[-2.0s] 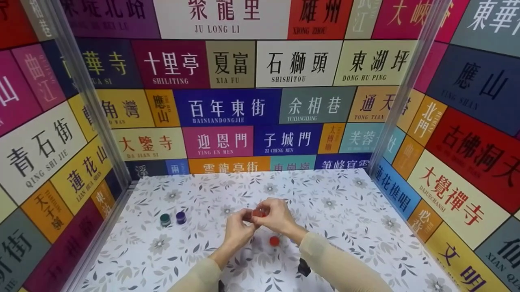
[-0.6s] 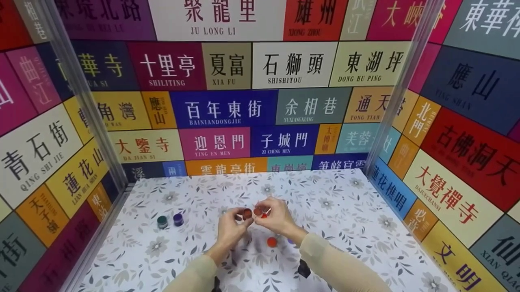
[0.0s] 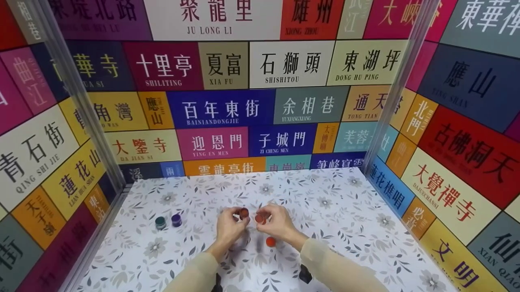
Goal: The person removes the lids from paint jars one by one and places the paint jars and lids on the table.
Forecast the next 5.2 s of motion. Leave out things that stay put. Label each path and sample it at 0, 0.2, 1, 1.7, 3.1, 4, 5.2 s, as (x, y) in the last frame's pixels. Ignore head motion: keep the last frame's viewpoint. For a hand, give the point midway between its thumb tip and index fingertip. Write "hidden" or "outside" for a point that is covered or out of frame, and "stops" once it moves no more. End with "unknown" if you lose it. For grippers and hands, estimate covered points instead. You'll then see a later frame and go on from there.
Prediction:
brown jar lid: (260, 218) (260, 221) (258, 237) (256, 241) stops
left hand: (252, 211) (253, 211) (252, 213) (252, 216) (249, 218) (248, 214) (224, 216)
right hand: (263, 216) (263, 220) (262, 236) (259, 240) (261, 242) (262, 228) (258, 221)

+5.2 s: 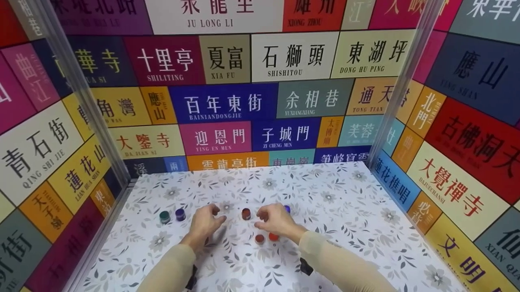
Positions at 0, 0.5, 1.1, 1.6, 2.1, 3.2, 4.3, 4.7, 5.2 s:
purple paint jar: (180, 216) (180, 216) (180, 216) (180, 215) (179, 215) (180, 215) (194, 212) (198, 212) (207, 212)
purple jar lid: (180, 212) (180, 212) (180, 212) (179, 211) (179, 211) (180, 211) (196, 208) (200, 208) (208, 208)
left hand: (228, 210) (211, 211) (196, 214) (186, 216) (188, 215) (188, 212) (204, 207) (208, 207) (217, 207)
right hand: (261, 216) (255, 217) (251, 220) (250, 220) (248, 221) (248, 221) (249, 217) (249, 215) (247, 212)

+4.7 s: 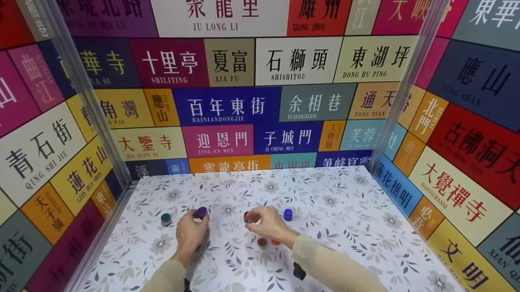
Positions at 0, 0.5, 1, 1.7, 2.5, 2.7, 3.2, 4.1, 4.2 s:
purple paint jar: (200, 215) (209, 215) (218, 216) (234, 219) (241, 217) (241, 216) (244, 218) stops
purple jar lid: (202, 211) (211, 211) (220, 212) (236, 215) (244, 213) (244, 213) (247, 213) stops
left hand: (210, 210) (219, 210) (228, 211) (243, 214) (251, 214) (252, 213) (253, 215) (259, 216) (258, 215)
right hand: (251, 219) (250, 215) (247, 214) (243, 212) (247, 213) (248, 212) stops

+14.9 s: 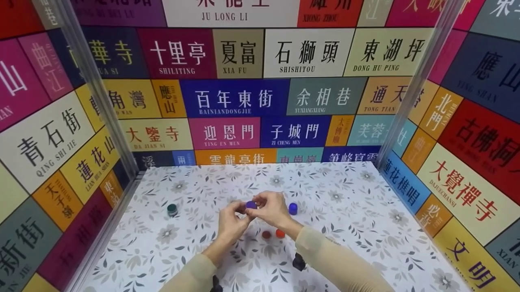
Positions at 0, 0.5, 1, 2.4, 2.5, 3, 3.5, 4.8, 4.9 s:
purple paint jar: (246, 208) (247, 209) (245, 208) (240, 203) (239, 204) (236, 203) (235, 205) (237, 209) (238, 209)
purple jar lid: (251, 204) (251, 206) (251, 205) (254, 211) (253, 213) (251, 221) (251, 226) (252, 235) (253, 235)
left hand: (258, 206) (257, 206) (254, 203) (248, 200) (247, 200) (244, 198) (244, 201) (246, 206) (246, 206)
right hand: (255, 202) (255, 202) (254, 201) (257, 209) (257, 210) (256, 219) (255, 224) (257, 232) (258, 232)

